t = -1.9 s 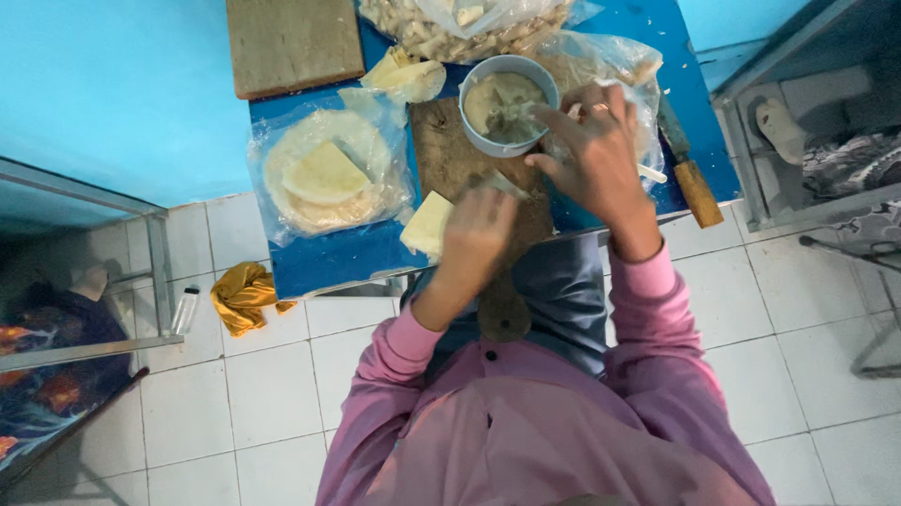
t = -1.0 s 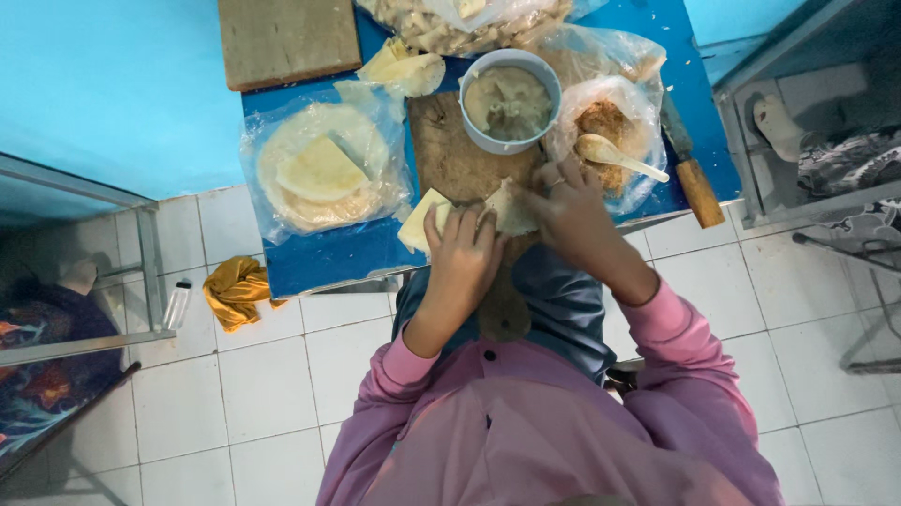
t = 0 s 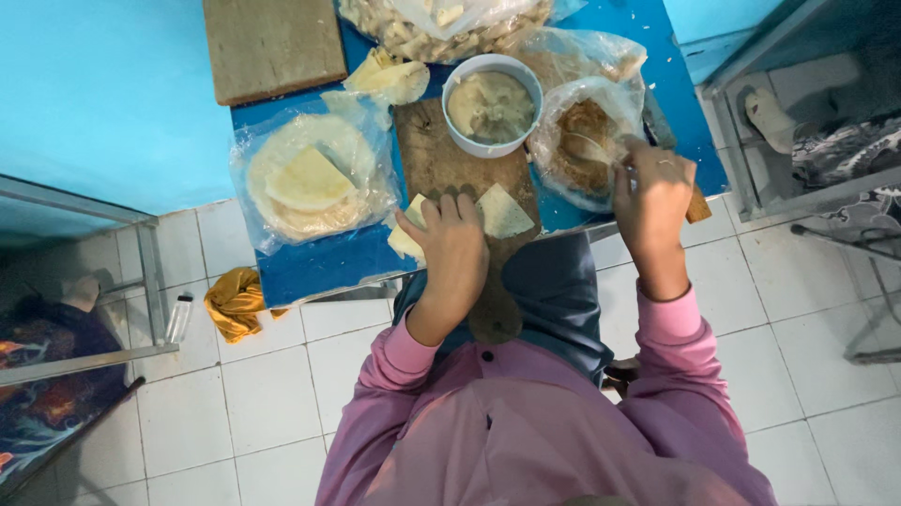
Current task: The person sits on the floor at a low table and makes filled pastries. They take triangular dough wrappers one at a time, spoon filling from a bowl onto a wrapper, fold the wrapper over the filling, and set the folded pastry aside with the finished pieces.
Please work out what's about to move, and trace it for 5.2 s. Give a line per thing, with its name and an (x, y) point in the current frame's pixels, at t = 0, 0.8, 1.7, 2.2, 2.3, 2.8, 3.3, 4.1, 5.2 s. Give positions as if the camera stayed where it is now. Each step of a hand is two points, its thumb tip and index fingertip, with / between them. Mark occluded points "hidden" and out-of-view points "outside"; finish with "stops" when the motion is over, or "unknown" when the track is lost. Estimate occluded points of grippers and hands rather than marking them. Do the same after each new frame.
white plastic spoon: (605, 152) (608, 124) (520, 212) (630, 139) (617, 152) stops
triangular dough wrapper: (503, 214) (506, 206) (498, 208) (503, 209) (504, 209) (503, 205) (501, 193) (495, 204) (494, 208)
left hand: (466, 233)/(465, 212) (483, 215)/(475, 197) (472, 216)/(468, 204) (493, 219)/(495, 207) (487, 233)/(497, 211) (489, 233)/(497, 212) (491, 227)/(495, 207) (487, 240)/(495, 222) (479, 229)/(487, 214)
right hand: (621, 166)/(627, 142) (634, 126)/(657, 102) (545, 228)/(557, 224) (646, 157)/(673, 137) (613, 171)/(640, 145) (529, 216)/(548, 172) (506, 226)/(518, 185) (509, 230)/(511, 182) (505, 224)/(502, 196)

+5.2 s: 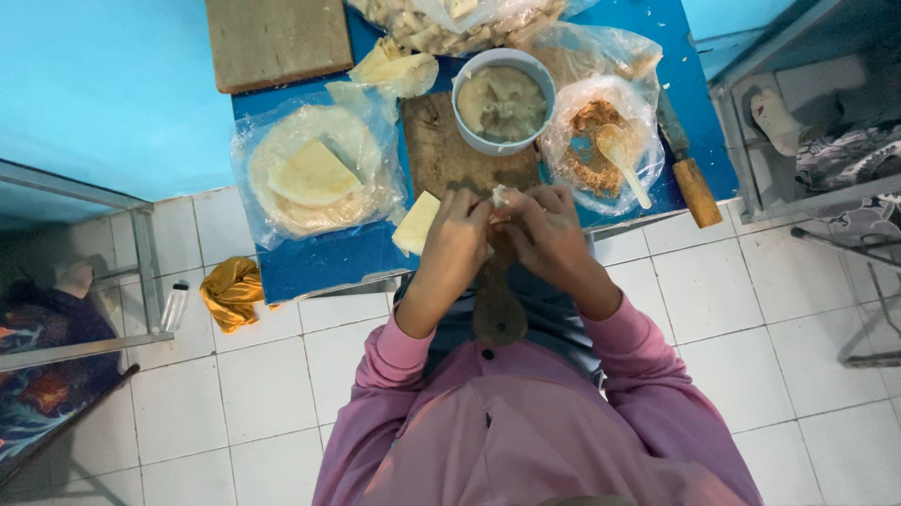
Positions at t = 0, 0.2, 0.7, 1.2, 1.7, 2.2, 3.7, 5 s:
triangular dough wrapper: (497, 207) (494, 204) (484, 180) (517, 174) hidden hidden hidden hidden
left hand: (481, 228)/(490, 213) (482, 227)/(489, 206) (455, 220)/(450, 202) (465, 228)/(455, 218) (446, 217)/(443, 217) (429, 212)/(425, 209) (440, 234)/(438, 229) (397, 200)/(396, 201)
right hand: (508, 223)/(505, 195) (507, 211)/(503, 188) (503, 196)/(487, 152) (544, 165)/(496, 118) (512, 167)/(507, 142) (499, 159)/(497, 140) (467, 235)/(466, 229) (465, 235)/(459, 225)

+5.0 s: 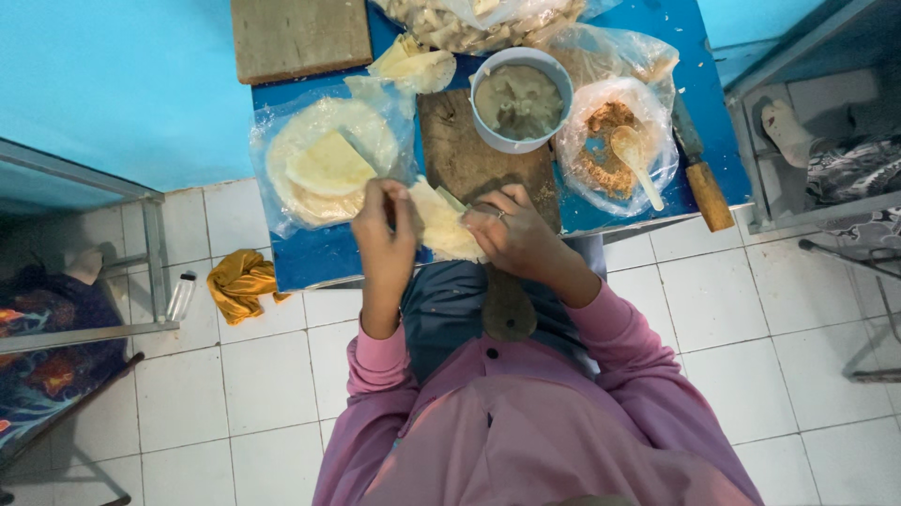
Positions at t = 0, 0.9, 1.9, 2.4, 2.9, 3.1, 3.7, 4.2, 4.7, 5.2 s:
white plastic spoon: (633, 162) (633, 162) (633, 162) (633, 162) (633, 162) (633, 162) (613, 169) (596, 152) (613, 154) (542, 187)
triangular dough wrapper: (434, 219) (497, 221) (516, 205) (511, 208) (502, 213) (497, 210) (503, 207) stops
left hand: (401, 192)/(400, 193) (493, 229)/(490, 208) (495, 204)/(497, 194) (488, 244)/(495, 221) (482, 243)/(490, 228) (482, 241)/(490, 227) (483, 232)/(471, 221) (472, 237)/(468, 212) (478, 214)/(474, 206) (482, 208)/(478, 195)
right hand: (472, 231)/(467, 220) (515, 208)/(530, 161) (545, 192)/(548, 166) (534, 219)/(526, 195) (512, 220)/(510, 186) (507, 226)/(503, 194) (617, 193)/(638, 170) (616, 166)/(625, 143) (644, 154)/(662, 137) (599, 188)/(613, 160)

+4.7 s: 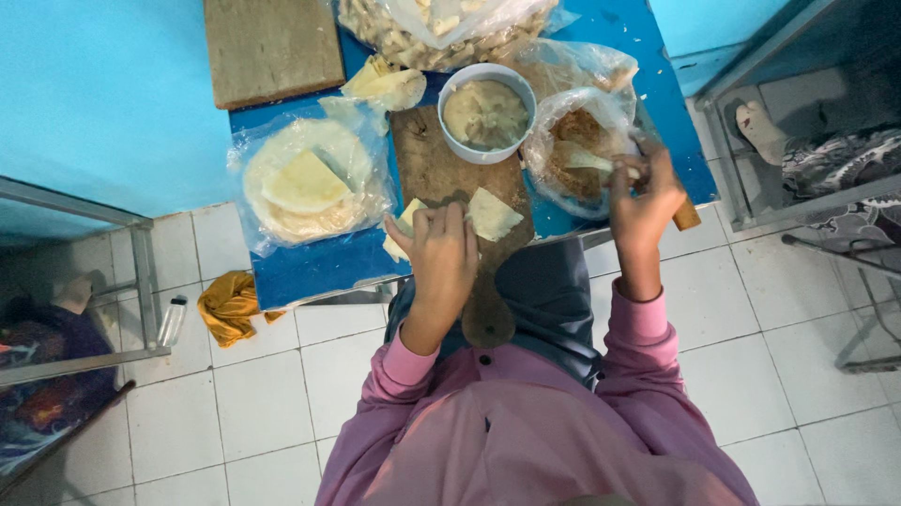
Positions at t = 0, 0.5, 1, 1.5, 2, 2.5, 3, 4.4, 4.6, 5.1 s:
white plastic spoon: (594, 162) (529, 198) (540, 201) (578, 176) stops
triangular dough wrapper: (491, 215) (491, 215) (493, 208) (495, 217) (493, 222) (483, 239) (474, 245) (460, 235) (456, 234) (458, 227)
left hand: (468, 224)/(464, 216) (472, 217)/(467, 205) (470, 216)/(465, 205) (481, 235)/(486, 218) (483, 251)/(490, 235) (478, 266)/(481, 255) (468, 269)/(470, 260) (452, 246)/(452, 238) (446, 239)/(448, 225) (411, 260)/(407, 248)
right hand: (621, 161)/(636, 144) (581, 194)/(592, 167) (581, 218)/(588, 217) (536, 216)/(550, 192) (504, 241)/(515, 216) (504, 265)/(492, 245) (485, 259)/(481, 235) (469, 242)/(458, 221) (469, 242)/(456, 219) (460, 238)/(447, 206)

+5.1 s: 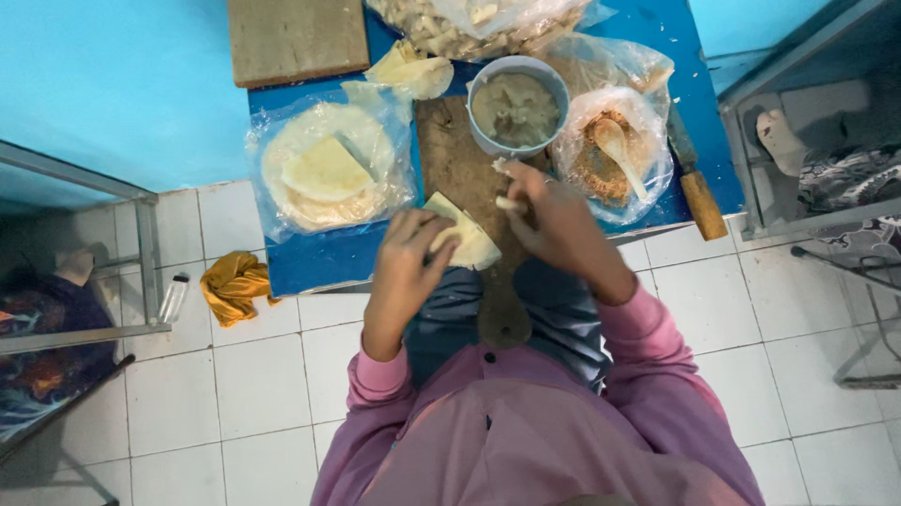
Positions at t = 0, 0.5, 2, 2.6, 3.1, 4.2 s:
triangular dough wrapper: (462, 233) (497, 256) (538, 236) (521, 242) stops
small dough wrapper scrap: hidden hidden (437, 238) (483, 248) (524, 257) (510, 254)
left hand: (454, 239)/(450, 224) (491, 247)/(491, 244) (509, 254)/(519, 239) (429, 253)/(429, 242) (504, 260)/(499, 253) (507, 260)/(508, 243)
right hand: (514, 216)/(505, 172) (588, 125)/(604, 76) (565, 226)/(558, 196) (578, 249)/(564, 225) (534, 270)/(541, 220) (530, 249)/(555, 190)

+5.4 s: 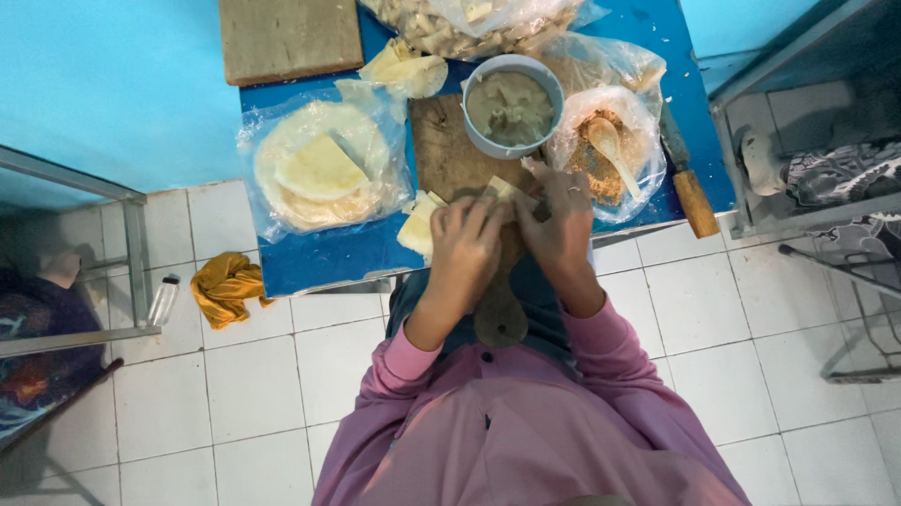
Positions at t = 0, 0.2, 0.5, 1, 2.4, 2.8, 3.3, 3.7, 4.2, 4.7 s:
left hand: (490, 237)/(498, 205) (495, 235)/(501, 208) (492, 236)/(500, 206) (493, 237)/(498, 202) (489, 239)/(493, 208) (485, 241)/(488, 213) (484, 247)/(487, 216) (485, 247)/(488, 215) (481, 226)/(472, 200) (489, 223)/(474, 208)
right hand: (517, 195)/(527, 166) (517, 186)/(526, 143) (527, 154)/(531, 139) (525, 206)/(512, 170) (531, 158)/(527, 140) (527, 171)/(535, 131) (501, 217)/(488, 181) (503, 221)/(494, 184) (524, 166)/(527, 138) (528, 160)/(535, 144)

